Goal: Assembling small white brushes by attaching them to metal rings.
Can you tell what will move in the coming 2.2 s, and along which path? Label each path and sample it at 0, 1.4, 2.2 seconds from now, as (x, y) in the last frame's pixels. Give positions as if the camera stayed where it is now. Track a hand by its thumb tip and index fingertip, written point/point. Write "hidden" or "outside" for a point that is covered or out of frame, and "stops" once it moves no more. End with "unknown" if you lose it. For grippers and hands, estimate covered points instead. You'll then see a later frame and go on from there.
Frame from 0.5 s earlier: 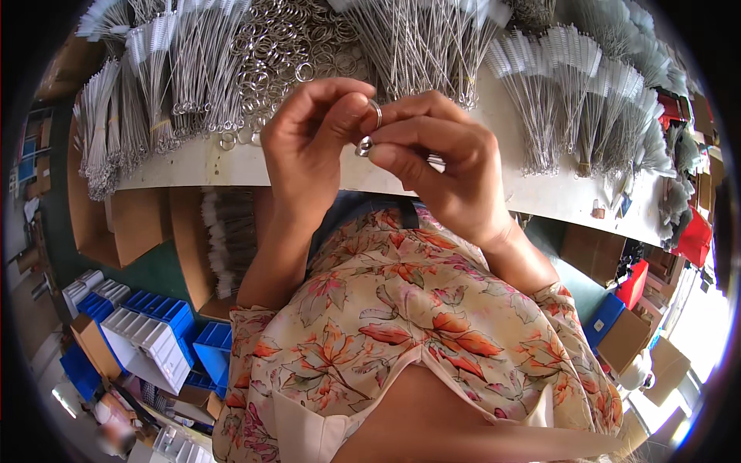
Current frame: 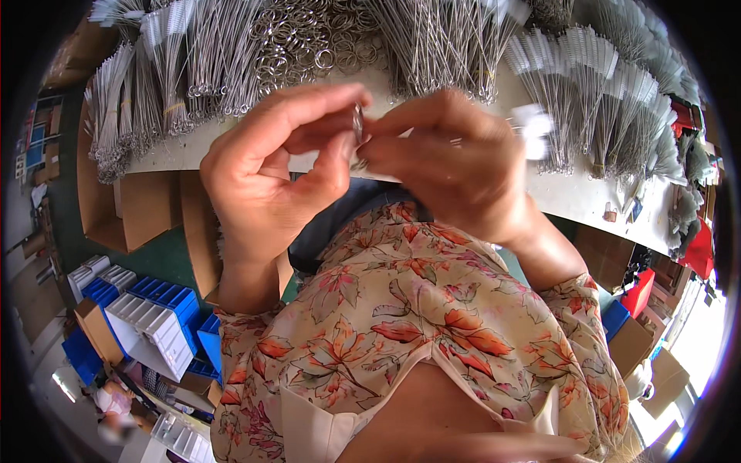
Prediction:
metal split ring: (358, 123) (365, 111) (346, 107)
small bunch of white wire brushes: (457, 142) (399, 130) (429, 141)
left hand: (356, 137)/(360, 92) (344, 118)/(353, 79) (333, 103)/(346, 84)
right hand: (389, 166)/(383, 148) (392, 130)/(383, 130) (377, 130)/(362, 122)

